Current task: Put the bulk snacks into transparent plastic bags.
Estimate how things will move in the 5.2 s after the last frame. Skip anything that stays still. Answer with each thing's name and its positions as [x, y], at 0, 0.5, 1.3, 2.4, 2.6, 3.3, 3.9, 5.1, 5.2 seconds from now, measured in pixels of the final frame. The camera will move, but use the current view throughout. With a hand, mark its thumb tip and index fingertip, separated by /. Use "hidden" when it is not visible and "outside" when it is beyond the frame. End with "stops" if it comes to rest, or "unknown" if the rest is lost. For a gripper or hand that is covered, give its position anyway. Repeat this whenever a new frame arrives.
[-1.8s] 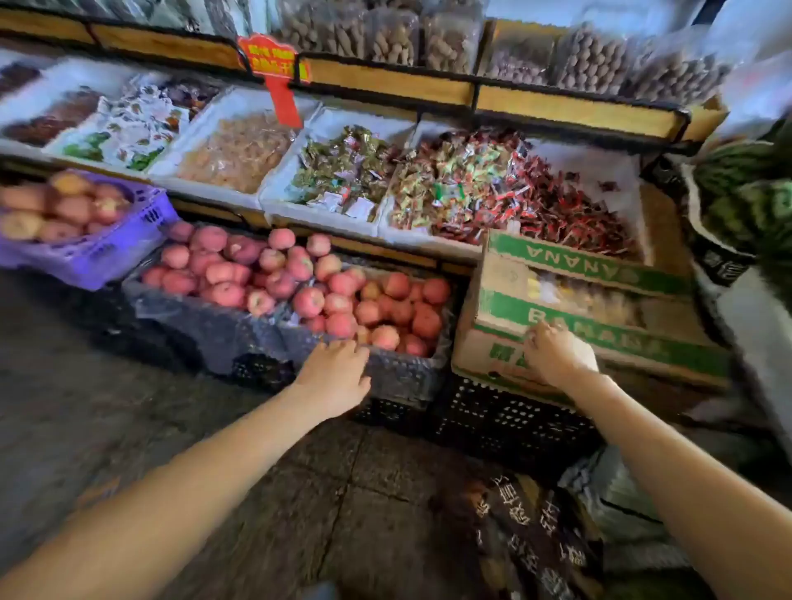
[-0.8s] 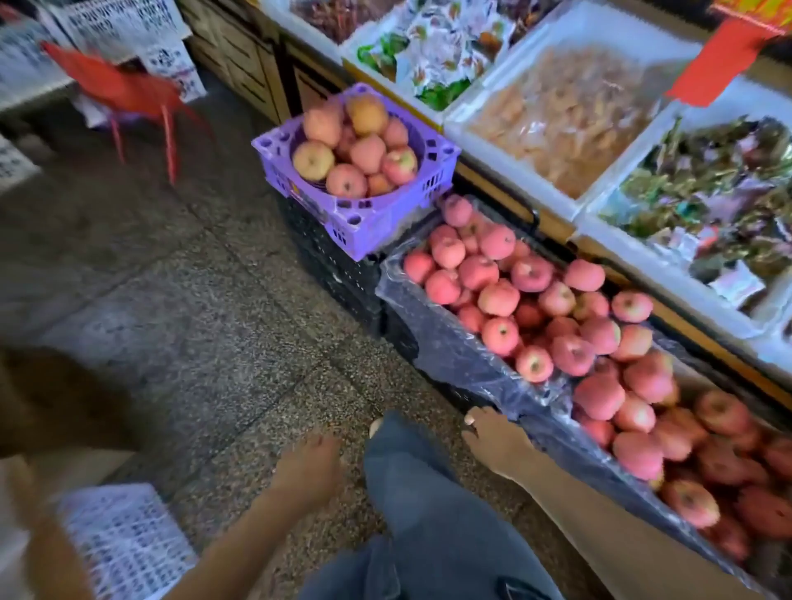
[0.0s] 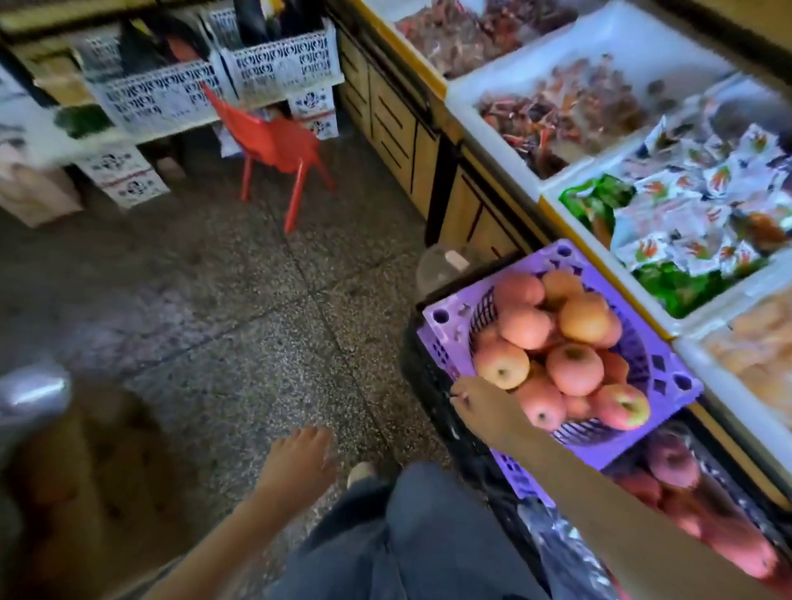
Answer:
left hand: [336, 452]/[330, 432] [322, 260]/[319, 260] [325, 73]/[324, 78] outside/[432, 3] outside [458, 29]/[474, 28] [446, 11]/[449, 5] [478, 40]/[487, 32] [474, 40]/[485, 32]
right hand: [456, 394]/[453, 393] [419, 205]/[421, 207] [402, 75]/[405, 83] [451, 4]/[454, 9] outside [469, 28]/[467, 27] [455, 45]/[474, 58] [498, 40]/[512, 28] [493, 38]/[507, 29]

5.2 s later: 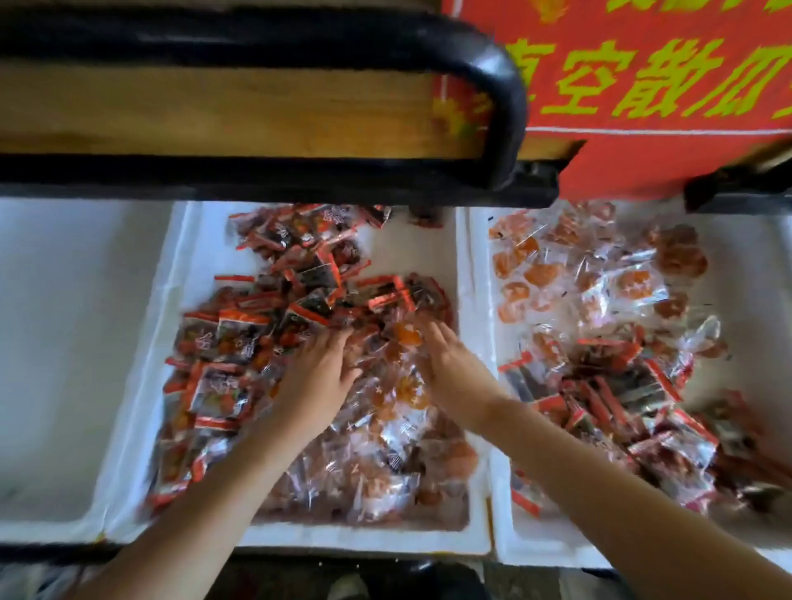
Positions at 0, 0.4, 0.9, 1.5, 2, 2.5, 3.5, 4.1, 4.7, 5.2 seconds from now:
clear-wrapped orange snack bunch: hidden [407, 330] [399, 404] [528, 422] [604, 289] hidden hidden hidden hidden hidden
clear-wrapped orange snack: hidden hidden hidden [419, 380] [524, 304] hidden hidden hidden hidden hidden
clear-wrapped orange snack bunch: hidden hidden hidden hidden hidden hidden [412, 475] [409, 473] [577, 283] hidden
clear-wrapped orange snack: hidden hidden hidden hidden hidden hidden [303, 473] [281, 459] [513, 297] hidden
left hand: [363, 363]/[348, 321] [304, 359]/[315, 343] [392, 447]/[402, 395] [430, 393]/[409, 373] [534, 293]/[511, 271] [412, 397]/[399, 362] [309, 484]/[298, 464] [278, 467]/[265, 458] [521, 291]/[491, 269] [379, 392]/[366, 350]
right hand: [419, 350]/[411, 305] [397, 329]/[393, 316] [381, 399]/[386, 393] [518, 431]/[518, 417] [591, 286]/[602, 280] [516, 390]/[496, 349] [397, 488]/[392, 469] [390, 500]/[393, 465] [576, 277]/[607, 270] [466, 383]/[447, 345]

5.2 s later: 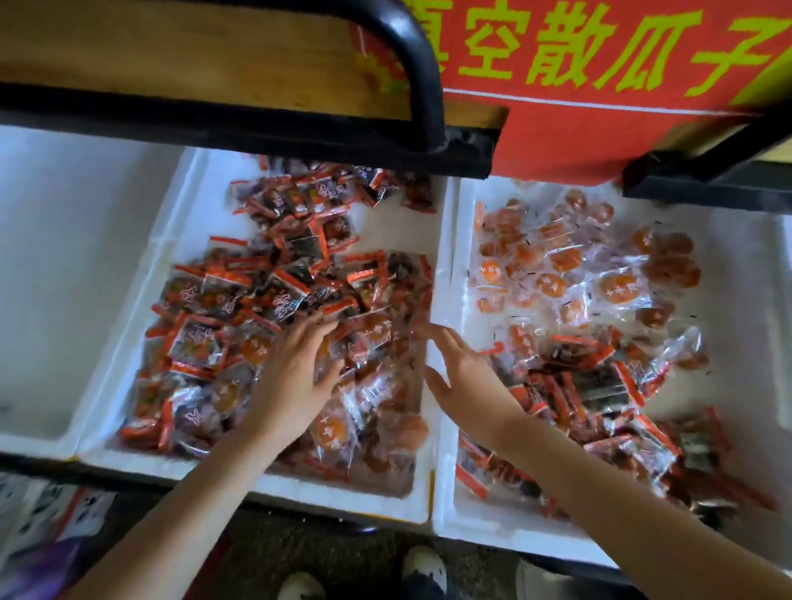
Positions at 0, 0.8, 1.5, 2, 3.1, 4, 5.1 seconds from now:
clear-wrapped orange snack bunch: hidden hidden [313, 410] [316, 421] [348, 422] [564, 272] hidden
clear-wrapped orange snack: hidden hidden hidden [224, 404] [271, 347] [500, 265] hidden
left hand: [342, 359]/[336, 319] [327, 372]/[315, 310] [262, 397]/[270, 380] [227, 402]/[225, 391] [275, 344]/[247, 320] [506, 273]/[505, 245] [252, 387]/[250, 388]
right hand: [423, 359]/[410, 320] [371, 324]/[376, 320] [304, 408]/[307, 412] [310, 407]/[317, 413] [332, 422]/[346, 410] [554, 270]/[567, 277] [386, 420]/[376, 427]

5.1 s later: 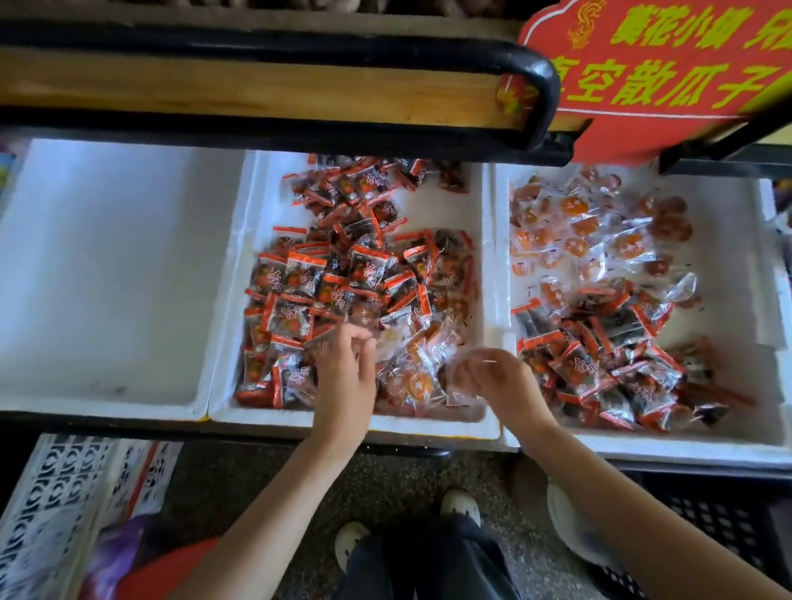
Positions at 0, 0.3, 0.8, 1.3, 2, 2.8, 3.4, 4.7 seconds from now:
clear-wrapped round orange snack: [468, 375] [446, 389] [504, 375] [518, 355] [607, 212] stops
clear-wrapped orange snack: hidden hidden [414, 383] [487, 336] [578, 217] hidden hidden hidden
clear-wrapped orange snack: hidden hidden hidden hidden hidden hidden [429, 336] [578, 260]
left hand: [370, 341]/[371, 341] [453, 426]/[460, 420] [429, 391]/[392, 348] [490, 337]/[474, 323] [576, 214]/[547, 201] [413, 333]/[387, 298] [427, 359]/[426, 346] [544, 259]/[527, 241]
right hand: [472, 359]/[462, 367] [454, 395]/[445, 391] [513, 377]/[511, 368] [531, 354]/[529, 347] [621, 218]/[627, 218] [438, 359]/[446, 308] [446, 338]/[432, 347] [585, 256]/[595, 274]

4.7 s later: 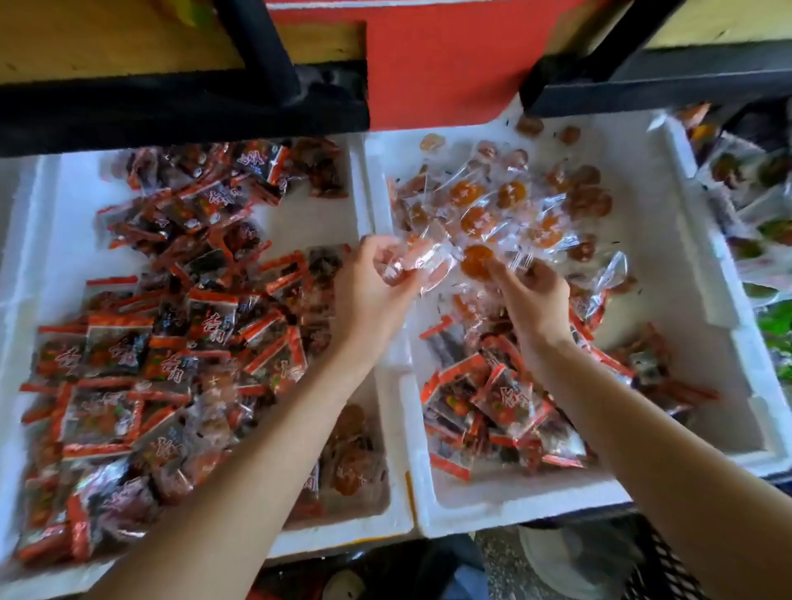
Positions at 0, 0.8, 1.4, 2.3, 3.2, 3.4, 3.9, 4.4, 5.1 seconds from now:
clear-wrapped orange snack bunch: hidden hidden [312, 387] [355, 416] [413, 365] [398, 373] [392, 404] [448, 418] [551, 189]
clear-wrapped orange snack: hidden hidden hidden [353, 469] [353, 469] [353, 469] [353, 469] [347, 467] [460, 204]
left hand: [432, 268]/[406, 248] [296, 408]/[290, 370] [234, 471]/[217, 446] [352, 383]/[347, 375] [331, 333]/[316, 310] [313, 328]/[296, 305] [351, 404]/[359, 376] [355, 460]/[352, 451] [473, 207]/[455, 185]
right hand: [486, 254]/[503, 276] [373, 410]/[351, 368] [309, 397]/[331, 345] [345, 407]/[335, 401] [410, 355]/[405, 362] [392, 364]/[387, 368] [390, 400]/[381, 396] [443, 420]/[435, 423] [540, 190]/[545, 201]

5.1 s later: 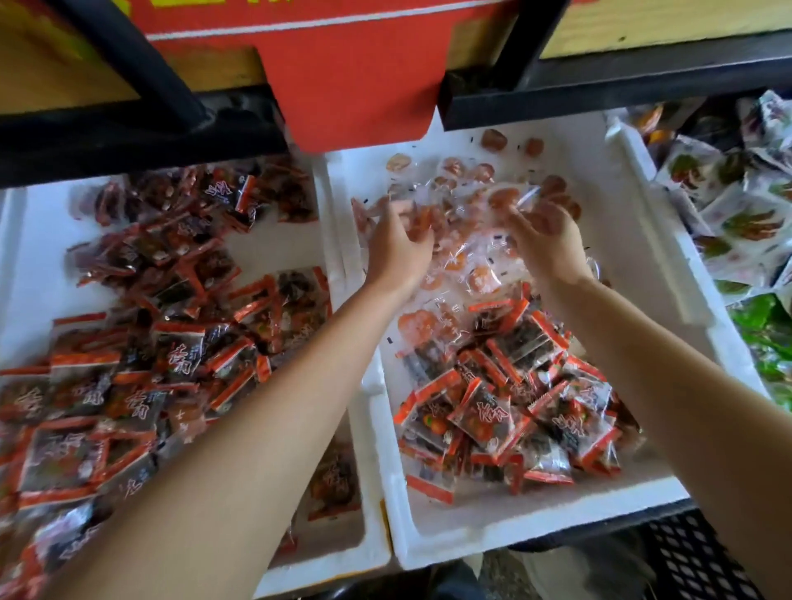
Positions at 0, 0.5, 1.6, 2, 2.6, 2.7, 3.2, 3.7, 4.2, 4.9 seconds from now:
clear-wrapped orange snack bunch: hidden [296, 381] [247, 417] [189, 479] [219, 485] [221, 486] [253, 474] [450, 355] [486, 219] hidden
clear-wrapped orange snack: hidden hidden [128, 429] [152, 489] hidden hidden hidden hidden hidden hidden
clear-wrapped orange snack: hidden hidden hidden hidden [124, 564] [110, 565] [134, 493] [414, 324] hidden hidden
left hand: [433, 223]/[415, 202] [258, 429]/[260, 393] [148, 428]/[136, 406] [169, 503]/[156, 433] [113, 579]/[114, 577] [100, 565]/[97, 568] [108, 488]/[108, 466] [394, 313]/[406, 307] [411, 194]/[404, 177] [126, 522]/[126, 485]
right hand: [496, 201]/[504, 212] [333, 395]/[316, 350] [234, 421]/[237, 416] [163, 510]/[181, 488] [224, 492]/[225, 495] [227, 495]/[226, 495] [252, 480]/[261, 469] [446, 338]/[444, 350] [484, 203]/[514, 178] [207, 486]/[196, 447]

